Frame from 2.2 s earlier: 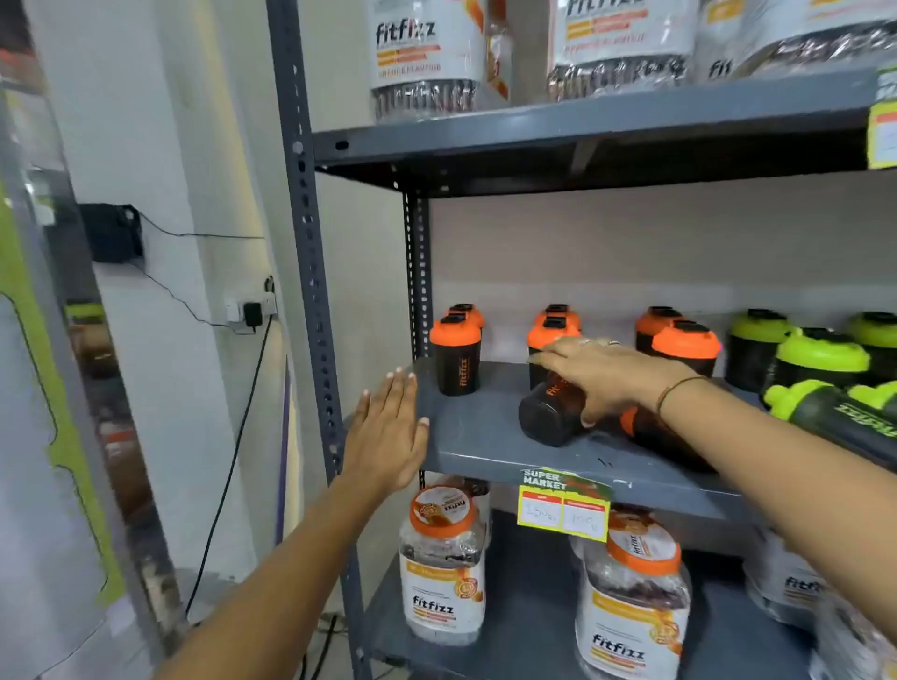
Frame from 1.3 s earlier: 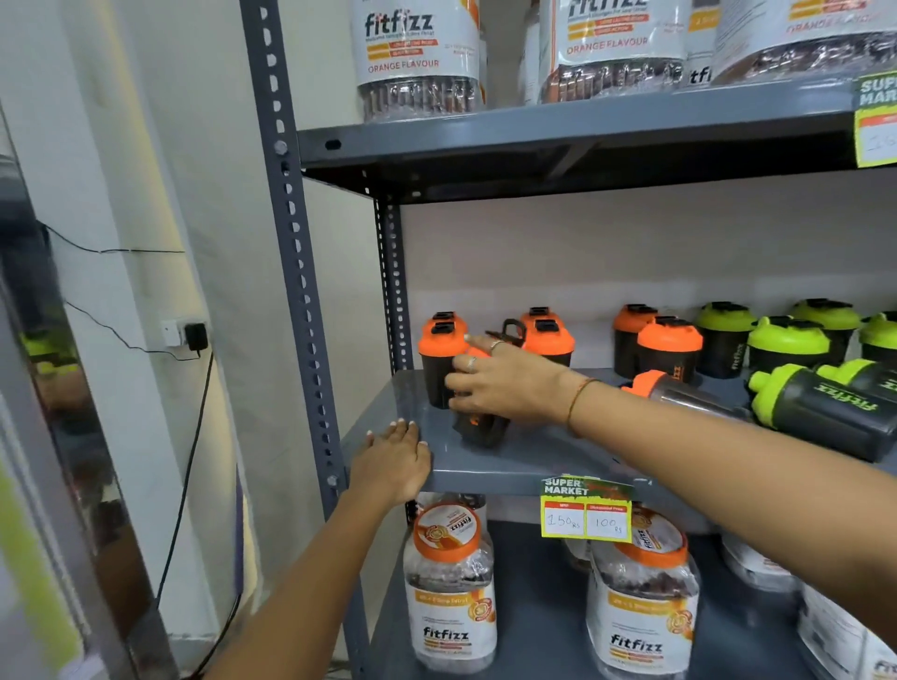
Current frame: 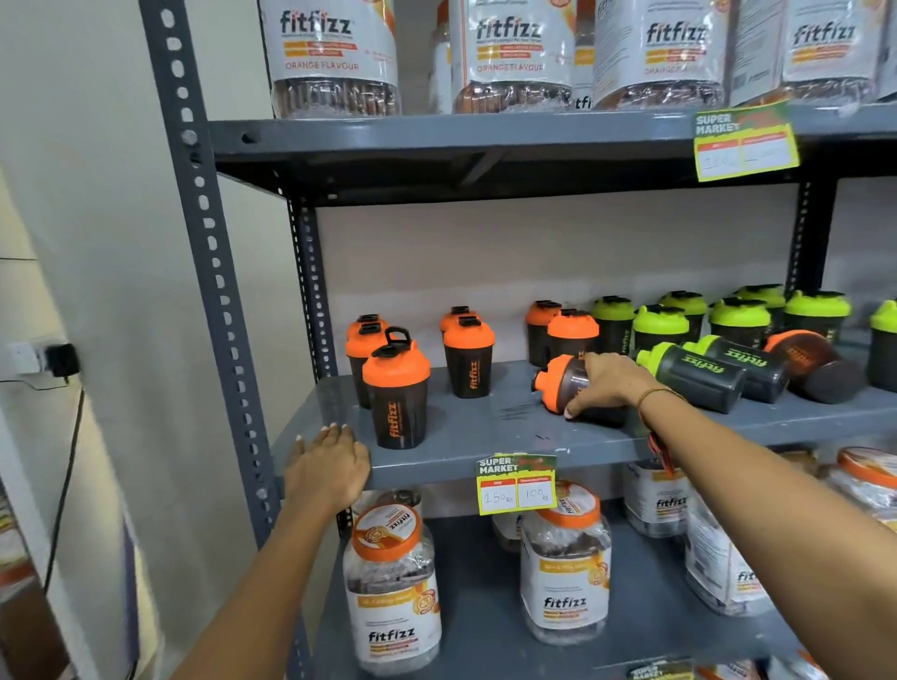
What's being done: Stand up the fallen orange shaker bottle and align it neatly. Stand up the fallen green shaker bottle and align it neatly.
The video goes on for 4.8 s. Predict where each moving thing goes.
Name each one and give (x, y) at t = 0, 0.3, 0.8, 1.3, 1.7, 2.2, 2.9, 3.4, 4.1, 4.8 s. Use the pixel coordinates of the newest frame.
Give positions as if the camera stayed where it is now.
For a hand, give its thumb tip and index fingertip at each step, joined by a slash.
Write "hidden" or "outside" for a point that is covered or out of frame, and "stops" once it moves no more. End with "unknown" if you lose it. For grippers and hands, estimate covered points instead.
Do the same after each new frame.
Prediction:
orange-lidded black shaker bottle: (584, 390) (543, 346) (498, 384) stops
green-lidded black shaker bottle: (743, 367) (743, 367) (743, 367) (743, 367) (743, 367) (743, 367) (743, 367) (743, 367) (747, 368) (791, 310)
left hand: (358, 439)/(344, 422) (357, 440)/(343, 422) (357, 440)/(345, 421) (356, 439)/(344, 421) (362, 410)/(328, 382) (620, 398)/(590, 365) (607, 411)/(572, 393) stops
right hand: (563, 416)/(590, 375) (518, 357)/(544, 331) (475, 392)/(507, 358) (474, 396)/(508, 357) (545, 369)/(552, 361) (659, 339)/(661, 321) (664, 371)/(675, 345) (678, 367)/(719, 336) (727, 376)/(732, 340) (765, 296)/(795, 276)

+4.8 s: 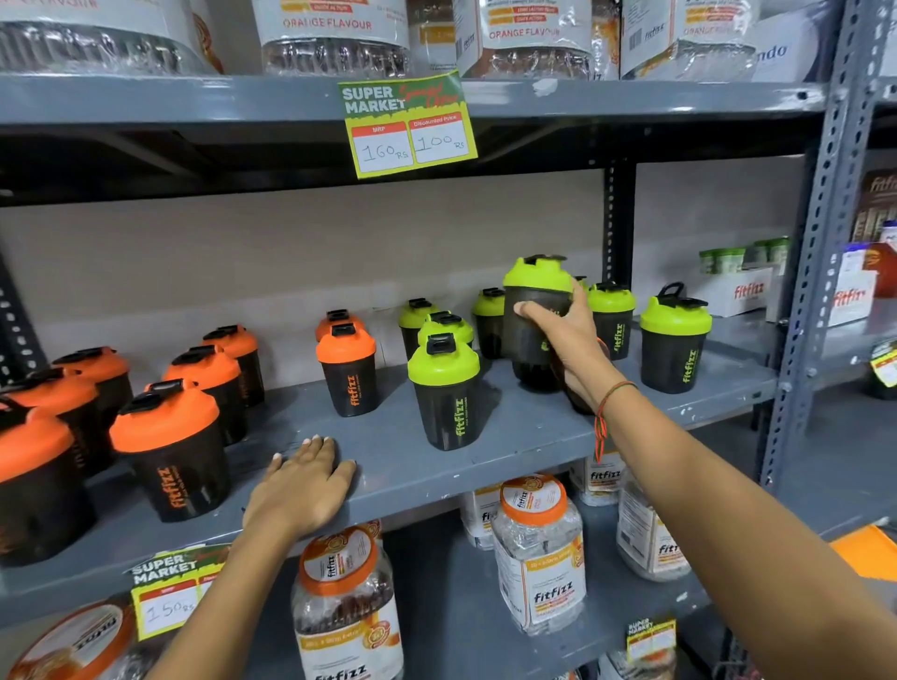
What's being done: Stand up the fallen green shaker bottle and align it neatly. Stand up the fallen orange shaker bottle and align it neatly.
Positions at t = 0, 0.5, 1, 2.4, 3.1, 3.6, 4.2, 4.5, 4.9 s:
green-lidded black shaker bottle: (538, 321) (516, 365) (529, 367) stops
orange-lidded black shaker bottle: (590, 368) (590, 368) (590, 368) (410, 298) (348, 411) (341, 413) (344, 411) (348, 411) (352, 411)
left hand: (349, 455)/(330, 431) (350, 457)/(332, 432) (349, 456)/(330, 432) (334, 468)/(313, 449) (320, 474)/(306, 446) (314, 467)/(306, 447) (361, 453)/(340, 421) (366, 452)/(339, 421) (374, 449)/(337, 419)
right hand: (509, 307)/(558, 277) (496, 375)/(536, 327) (586, 306)/(589, 305) (388, 320)/(426, 259) (333, 438)/(360, 362) (379, 435)/(388, 381) (432, 428)/(468, 364) (445, 428)/(464, 380) (453, 428)/(472, 376)

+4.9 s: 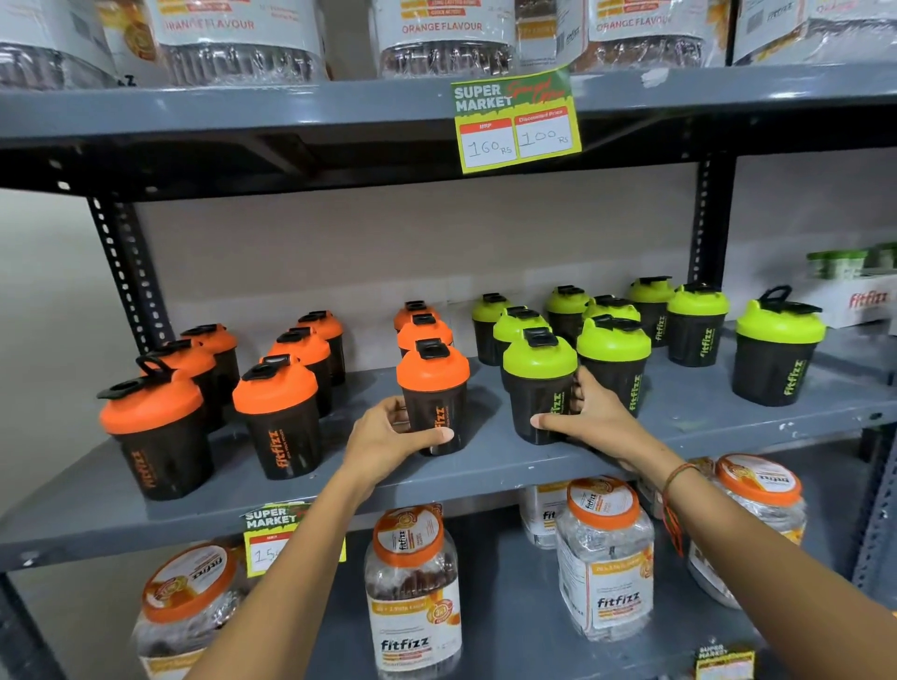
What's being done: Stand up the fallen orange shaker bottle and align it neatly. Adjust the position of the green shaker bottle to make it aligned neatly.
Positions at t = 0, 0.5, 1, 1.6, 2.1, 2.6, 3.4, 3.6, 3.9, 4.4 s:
green-lidded black shaker bottle: (541, 386) (539, 382) (537, 385) (574, 383) stops
green-lidded black shaker bottle: (614, 365) (614, 365) (613, 369) (659, 368) stops
left hand: (455, 432)/(418, 402) (538, 438)/(514, 388) (556, 424)/(531, 393) (613, 419)/(560, 395) (615, 417)/(561, 393) (590, 376)/(538, 372) (540, 350)/(505, 330) (548, 343)/(511, 326) (530, 349)/(493, 326) (724, 313)/(660, 260)
right hand: (530, 420)/(551, 371) (622, 369)/(641, 356) (615, 404)/(611, 348) (658, 399)/(661, 344) (673, 406)/(655, 347) (746, 325)/(685, 312) (603, 335)/(603, 309) (602, 333)/(600, 312) (597, 324)/(604, 299) (807, 258)/(831, 226)

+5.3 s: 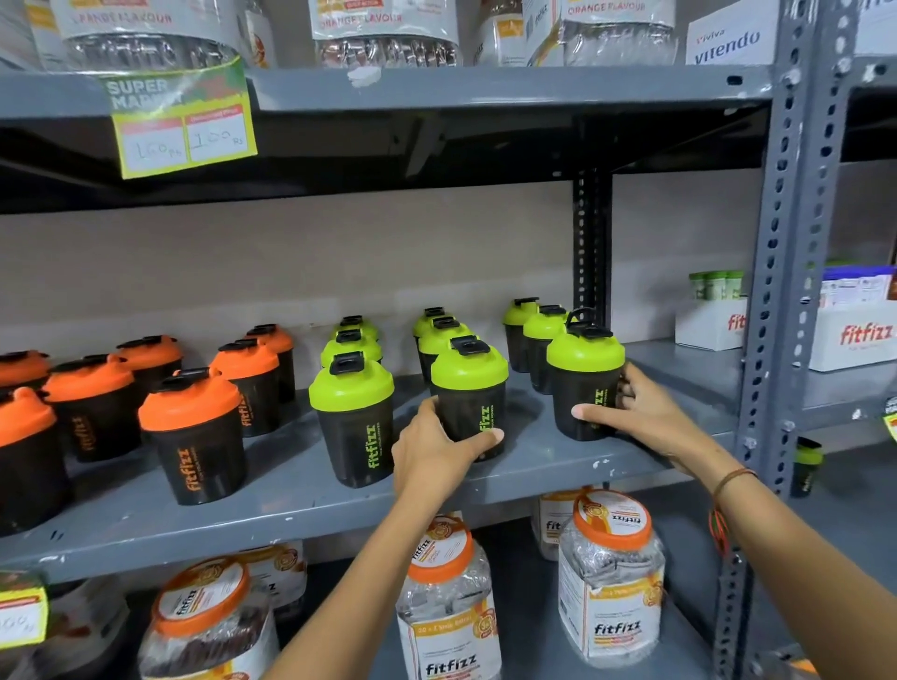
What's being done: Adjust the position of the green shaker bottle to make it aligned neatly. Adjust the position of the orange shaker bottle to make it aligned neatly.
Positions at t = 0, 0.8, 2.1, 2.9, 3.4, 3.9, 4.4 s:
orange-lidded black shaker bottle with raised loop: (24, 463) (24, 463) (24, 463) (24, 463) outside outside outside
orange-lidded black shaker bottle: (193, 436) (193, 436) (6, 462) outside outside outside outside
left hand: (503, 428)/(450, 402) (466, 452)/(416, 394) (11, 510)/outside outside outside outside outside
right hand: (574, 415)/(587, 362) (578, 360)/(624, 316) (141, 489)/(208, 424) (119, 449)/(239, 379) outside/(37, 419) outside/(16, 450) outside/(16, 459)

